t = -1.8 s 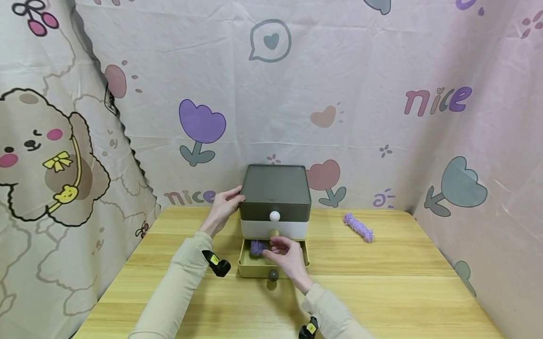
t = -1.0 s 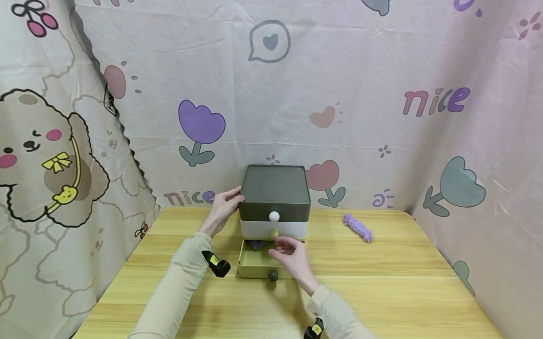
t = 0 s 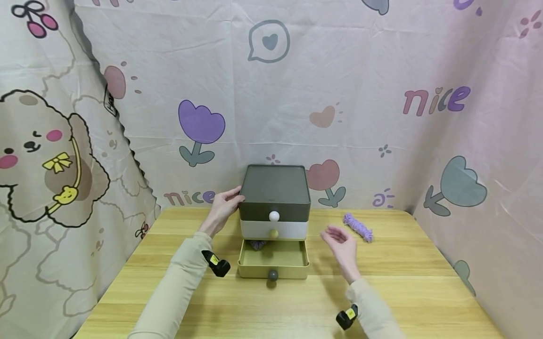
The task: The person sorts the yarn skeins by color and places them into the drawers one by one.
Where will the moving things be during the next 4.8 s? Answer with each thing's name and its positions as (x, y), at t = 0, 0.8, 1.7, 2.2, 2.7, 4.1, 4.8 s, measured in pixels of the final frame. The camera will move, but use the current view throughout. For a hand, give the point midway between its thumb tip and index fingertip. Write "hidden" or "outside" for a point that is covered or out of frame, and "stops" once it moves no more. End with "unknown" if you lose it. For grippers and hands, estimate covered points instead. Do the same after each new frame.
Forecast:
purple yarn skein: (358, 228) (358, 228) (359, 227) (358, 227) (358, 228) (342, 232) (322, 240)
right hand: (321, 232) (368, 232) (366, 234) (364, 234) (363, 235) (349, 241) (330, 251)

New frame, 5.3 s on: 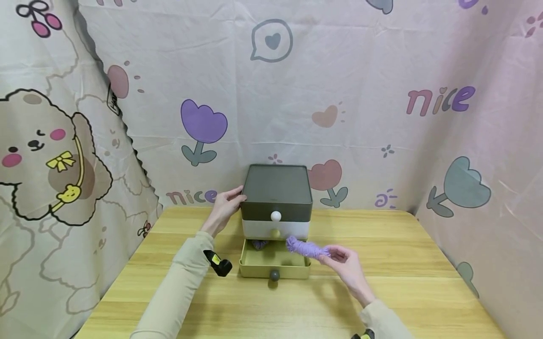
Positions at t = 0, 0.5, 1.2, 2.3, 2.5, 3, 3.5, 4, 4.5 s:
purple yarn skein: (307, 249) (296, 249) (284, 260) stops
right hand: (317, 257) (304, 256) (301, 250) (304, 257) (299, 263) (286, 276) (278, 278) (273, 280) (271, 282)

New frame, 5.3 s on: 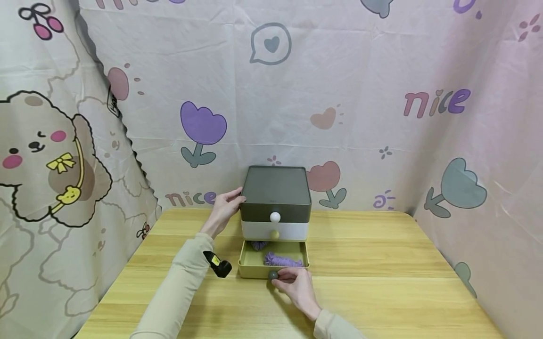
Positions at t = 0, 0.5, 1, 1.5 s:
purple yarn skein: (283, 261) (285, 253) (285, 245) hidden
olive-green drawer with dark knob: (274, 262) (275, 257) (274, 251) (274, 247)
right hand: (269, 282) (270, 272) (270, 262) (270, 257)

